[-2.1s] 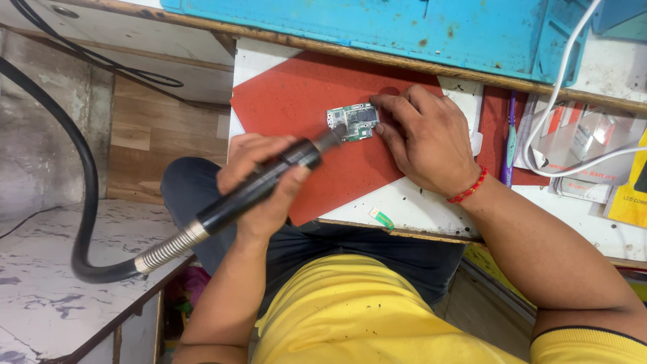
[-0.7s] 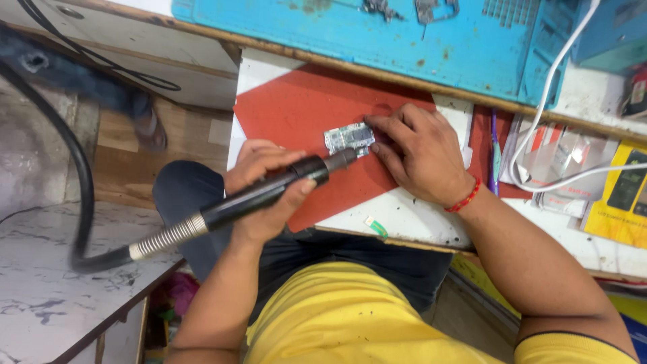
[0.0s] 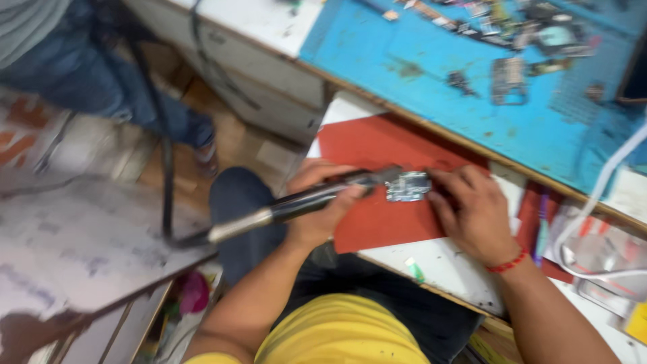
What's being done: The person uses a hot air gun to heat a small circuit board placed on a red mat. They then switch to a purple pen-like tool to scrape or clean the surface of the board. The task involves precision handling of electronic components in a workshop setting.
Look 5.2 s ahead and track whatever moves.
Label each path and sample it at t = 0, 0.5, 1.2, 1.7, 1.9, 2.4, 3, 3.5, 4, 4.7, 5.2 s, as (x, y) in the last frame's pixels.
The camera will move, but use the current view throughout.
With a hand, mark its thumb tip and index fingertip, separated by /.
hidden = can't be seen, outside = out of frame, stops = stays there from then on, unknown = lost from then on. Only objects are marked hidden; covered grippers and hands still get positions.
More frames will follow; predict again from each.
black hot air gun: (311, 200) (329, 203) (321, 195) (316, 198) (319, 194) (326, 206) stops
left hand: (364, 193)/(354, 175) (381, 204)/(372, 184) (374, 193)/(363, 176) (374, 196)/(363, 172) (372, 191)/(359, 168) (376, 204)/(367, 177) (375, 205)/(366, 181) (375, 201)/(366, 179) (370, 196)/(361, 174) (373, 200)/(363, 175) (375, 203)/(364, 177)

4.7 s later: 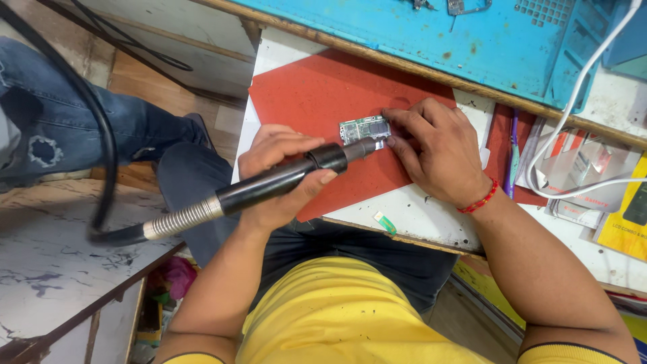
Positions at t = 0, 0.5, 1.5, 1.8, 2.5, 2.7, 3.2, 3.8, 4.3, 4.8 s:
black hot air gun: (273, 181) (274, 183) (260, 177) (257, 170) (259, 173) (268, 182) stops

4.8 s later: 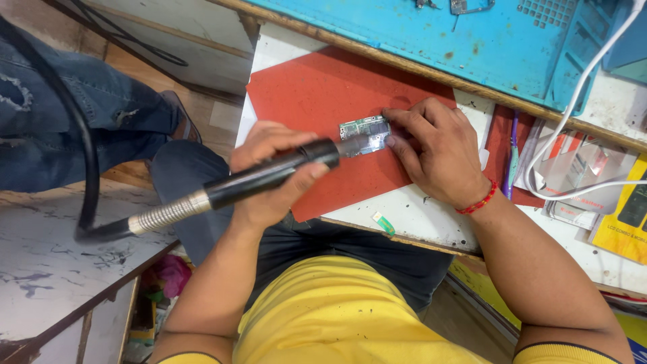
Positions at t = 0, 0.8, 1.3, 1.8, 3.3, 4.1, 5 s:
black hot air gun: (263, 177) (270, 179) (268, 178) (265, 179) (266, 176) (253, 165) (270, 181)
left hand: (326, 165)/(310, 137) (327, 167)/(313, 139) (326, 164)/(311, 137) (325, 164)/(310, 137) (321, 158)/(305, 130) (316, 153)/(300, 125) (326, 164)/(308, 134)

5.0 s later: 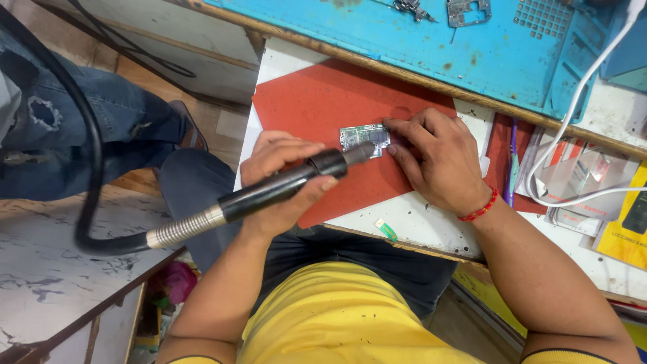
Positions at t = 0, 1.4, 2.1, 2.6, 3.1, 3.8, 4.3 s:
black hot air gun: (275, 189) (268, 177) (278, 180) (273, 177) (271, 177) (278, 184) (279, 186)

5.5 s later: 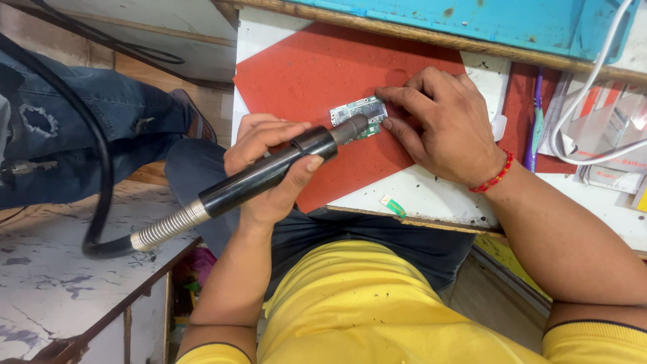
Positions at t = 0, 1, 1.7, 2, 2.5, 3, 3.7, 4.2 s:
black hot air gun: (261, 176) (259, 175) (256, 172) (262, 177) (263, 176) (264, 176) (246, 166) (247, 167)

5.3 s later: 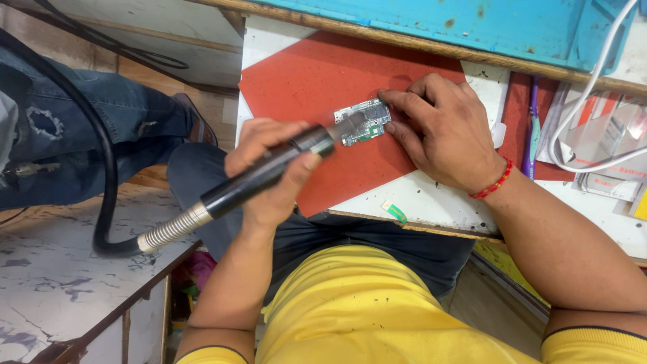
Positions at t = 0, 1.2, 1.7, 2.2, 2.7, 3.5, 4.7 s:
left hand: (313, 153)/(296, 126) (323, 163)/(303, 133) (321, 163)/(303, 134) (318, 158)/(299, 133) (316, 157)/(298, 132) (320, 161)/(303, 136) (311, 154)/(297, 132)

